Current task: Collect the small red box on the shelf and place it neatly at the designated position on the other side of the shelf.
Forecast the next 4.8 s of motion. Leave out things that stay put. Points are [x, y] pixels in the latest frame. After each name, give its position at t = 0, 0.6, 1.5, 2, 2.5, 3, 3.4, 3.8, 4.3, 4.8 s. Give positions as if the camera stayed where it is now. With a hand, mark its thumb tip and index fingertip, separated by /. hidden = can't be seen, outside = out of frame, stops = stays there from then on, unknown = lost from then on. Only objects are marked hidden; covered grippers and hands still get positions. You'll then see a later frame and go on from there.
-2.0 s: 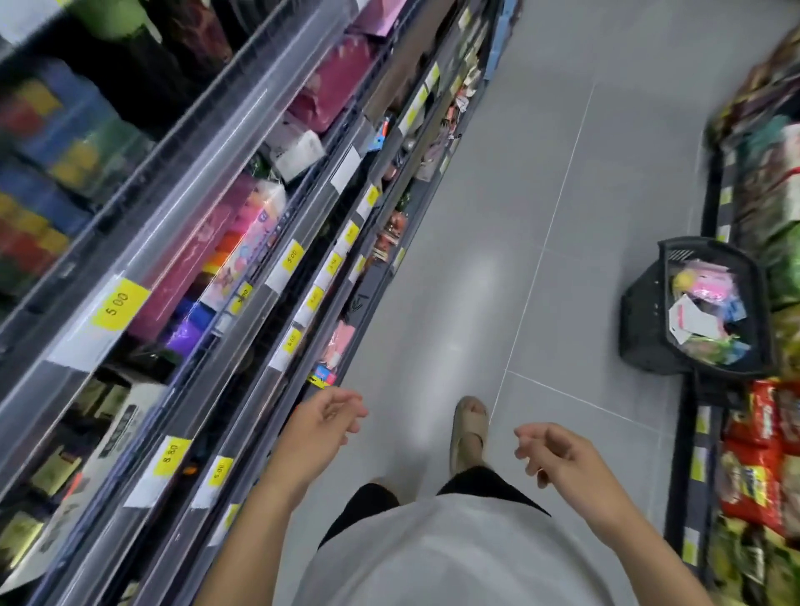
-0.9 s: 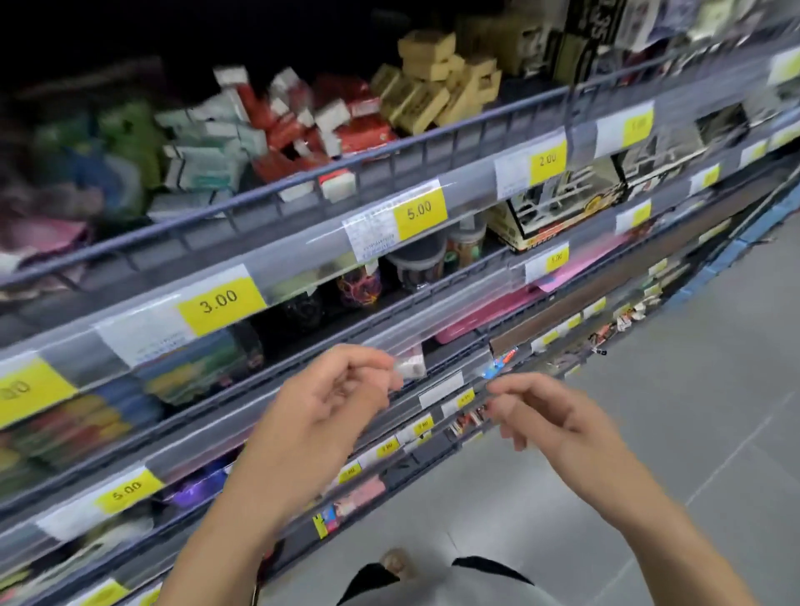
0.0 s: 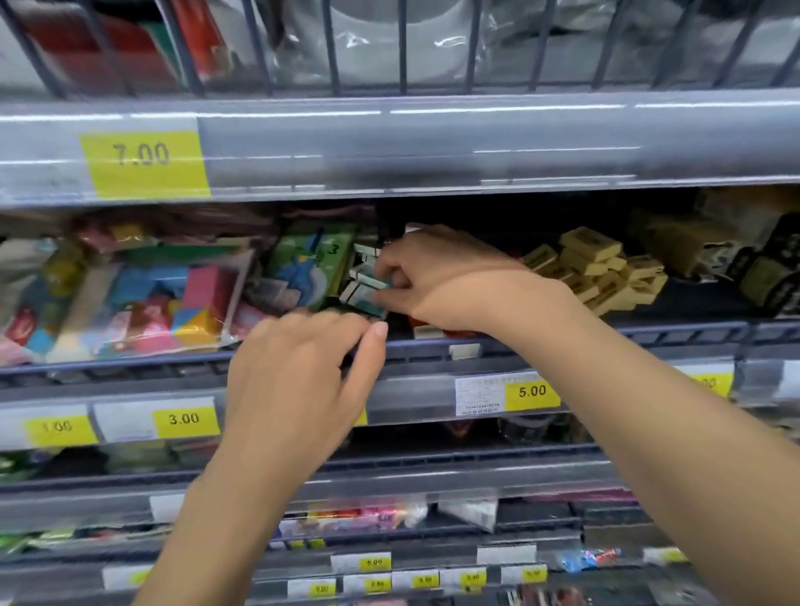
bunch of white and teal erasers: [365, 281] [362, 273] [256, 259] [321, 280] [281, 276] [267, 276] [268, 275] [263, 269] [313, 255] [273, 270]
left hand: [371, 318]/[346, 367] [348, 294]/[324, 316] [257, 249]/[265, 251] [311, 248]/[340, 273] [300, 252]/[294, 316] [281, 255]/[296, 297] [282, 254]/[295, 295] [277, 245]/[289, 280] [358, 215]/[361, 258] [320, 257]/[333, 266]
right hand: [365, 295]/[381, 288] [369, 283]/[384, 270] [350, 324]/[352, 305] [333, 282]/[323, 249] [380, 271]/[370, 248] [366, 290]/[380, 259] [372, 305]/[359, 257] [377, 277]/[363, 251] [328, 278]/[337, 246] [297, 329]/[278, 282]

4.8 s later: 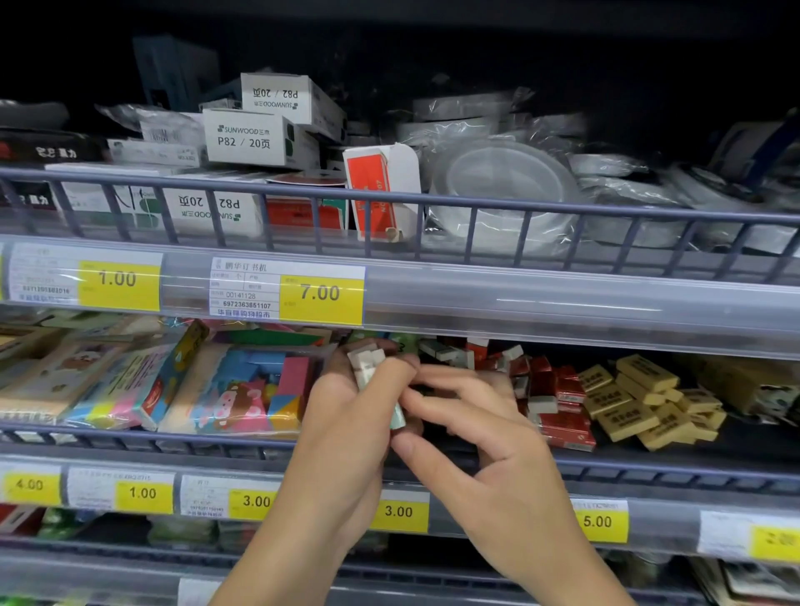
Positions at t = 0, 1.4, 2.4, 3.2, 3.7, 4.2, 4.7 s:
bunch of white and teal erasers: [372, 375] [357, 380] [354, 369] [366, 374] [351, 369] [338, 367] [339, 368]
white and teal eraser: hidden hidden hidden hidden [429, 360] [433, 369] [431, 387]
left hand: [418, 371]/[425, 377] [408, 366]/[411, 392] [391, 373]/[374, 363] [400, 374]/[398, 383] [389, 373]/[371, 360] [372, 366]/[356, 362] [374, 366]/[359, 358]
right hand: [401, 437]/[388, 392] [393, 411]/[377, 405] [461, 373]/[455, 357] [393, 394]/[396, 382] [440, 354]/[443, 358] [435, 381]/[434, 388] [425, 401]/[408, 363]

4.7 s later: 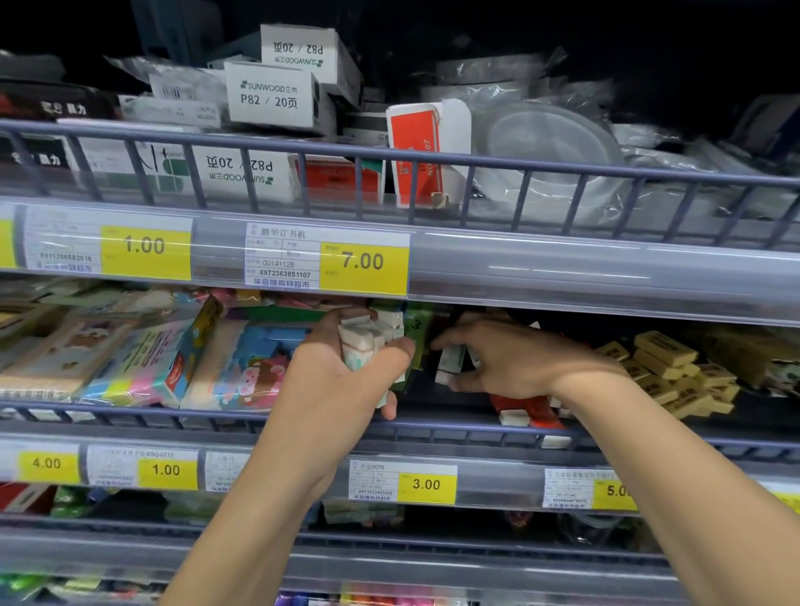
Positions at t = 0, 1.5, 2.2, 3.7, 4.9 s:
bunch of white and teal erasers: [369, 342] outside outside outside outside
white and teal eraser: [450, 364] outside outside outside outside
left hand: [406, 340]/[387, 333] outside outside outside outside
right hand: [445, 378]/[425, 340] outside outside outside outside

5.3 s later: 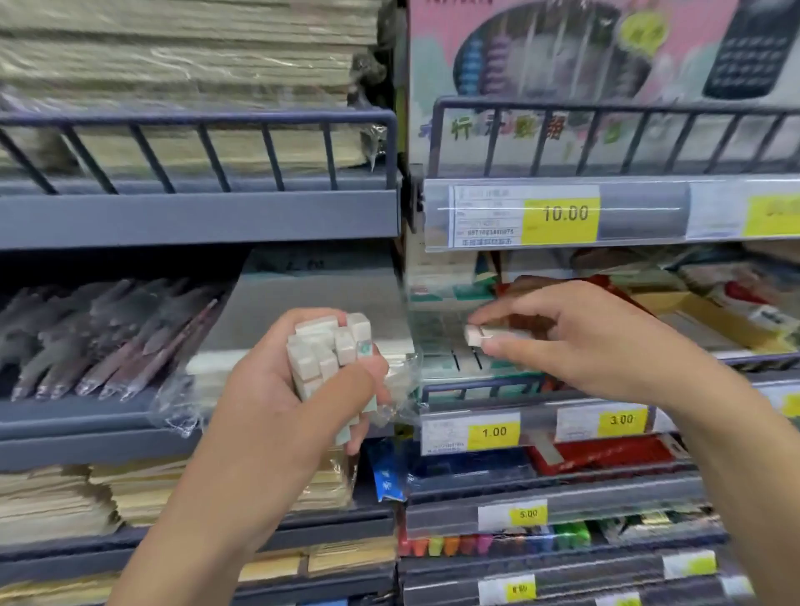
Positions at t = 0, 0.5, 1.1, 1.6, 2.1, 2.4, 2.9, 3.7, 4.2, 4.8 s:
bunch of white and teal erasers: [331, 360] [339, 342] [340, 336] [353, 333] [382, 340] [373, 340] [363, 330] [372, 331] [393, 345] [385, 359]
white and teal eraser: [492, 337] [455, 345] [444, 365] [441, 374] [439, 371] [438, 368] [436, 362] [436, 362] hidden hidden
white and teal eraser: hidden hidden hidden hidden [413, 331] [424, 331] [478, 323] [504, 366] hidden hidden
left hand: [372, 369]/[363, 339] [378, 349]/[370, 330] [379, 347]/[371, 326] [391, 344]/[383, 322] [427, 364]/[417, 336] [429, 366]/[413, 339] [408, 349]/[400, 326] [415, 348]/[408, 327] [445, 370]/[430, 341] [458, 386]/[428, 351]
right hand: [480, 337]/[463, 318] [456, 341]/[450, 320] [455, 355]/[444, 355] [466, 361]/[442, 378] [428, 345]/[398, 310] [435, 331]/[413, 317] [483, 336]/[475, 317] [506, 353]/[478, 381] [446, 343]/[413, 296] [457, 375]/[449, 354]

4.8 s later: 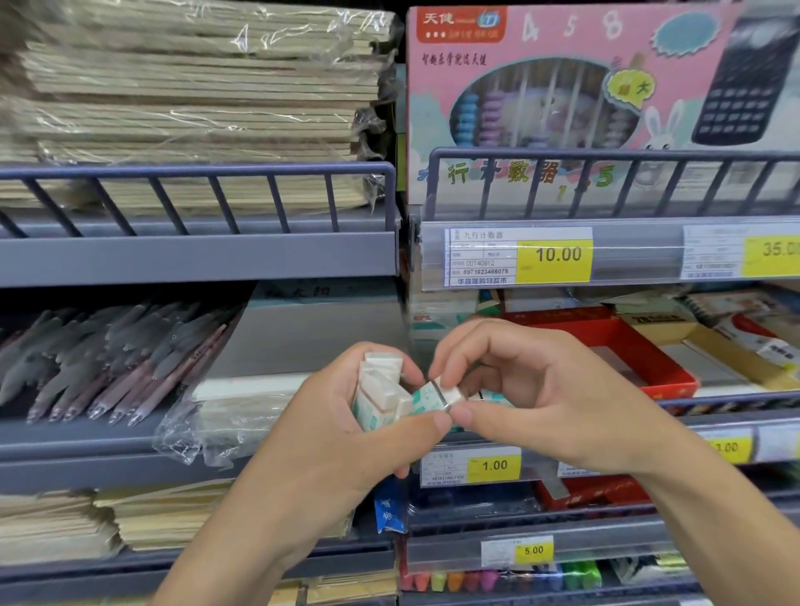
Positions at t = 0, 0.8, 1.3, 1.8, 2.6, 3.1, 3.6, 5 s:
bunch of white and teal erasers: [380, 394] [356, 375] [362, 379] [376, 377] [340, 366] [352, 367] [365, 361] [351, 368]
white and teal eraser: [435, 399] [432, 338] [428, 346] hidden hidden hidden hidden hidden
white and teal eraser: hidden hidden hidden [413, 364] [473, 330] [480, 332] [486, 335] hidden
white and teal eraser: hidden hidden hidden hidden [353, 348] [369, 354] [386, 350] [432, 355]
left hand: [451, 424]/[424, 386] [392, 389]/[403, 368] [391, 396]/[409, 385] [414, 371]/[414, 370] [385, 375]/[363, 353] [395, 357]/[394, 363] [410, 358]/[402, 357] [400, 369]/[394, 354]
right hand: [453, 409]/[445, 388] [445, 330]/[440, 329] [436, 341]/[427, 338] [420, 394]/[393, 346] [469, 336]/[475, 324] [475, 336]/[465, 327] [467, 332]/[458, 332] [446, 346]/[446, 345]

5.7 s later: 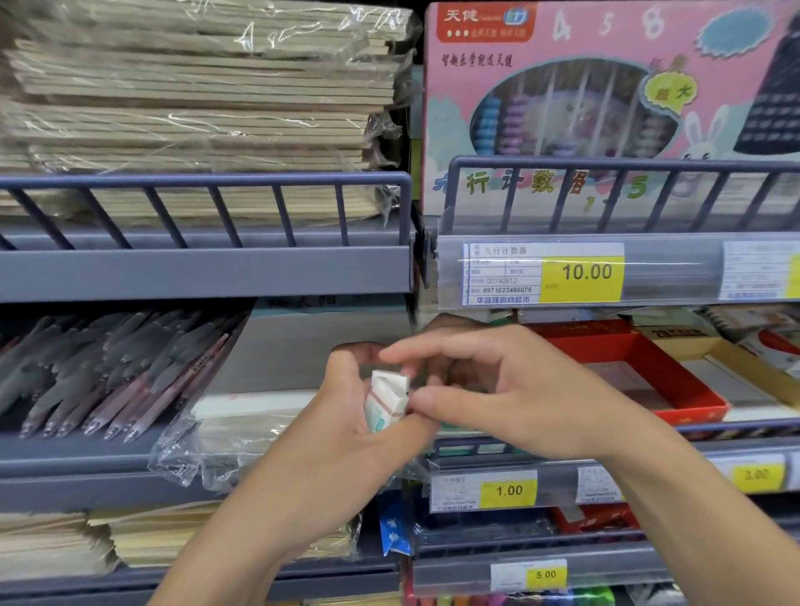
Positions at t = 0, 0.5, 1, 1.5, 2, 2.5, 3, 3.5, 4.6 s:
white and teal eraser: [391, 390] [430, 367] [496, 327] [501, 363] hidden hidden hidden hidden hidden
white and teal eraser: hidden [373, 406] [375, 391] [388, 376] [406, 373] [462, 349] [444, 385] hidden hidden
left hand: [440, 409]/[397, 373] [452, 405]/[414, 363] [392, 400]/[385, 387] [408, 377]/[413, 367] [427, 375]/[419, 349] [442, 380]/[416, 360] [465, 442]/[460, 436] [437, 430]/[453, 406] outside
right hand: [415, 399]/[383, 365] [443, 372]/[426, 355] [501, 339]/[491, 330] [488, 367]/[474, 359] [478, 352]/[463, 332] [477, 360]/[471, 337] [454, 388]/[445, 381] [469, 372]/[459, 350] outside

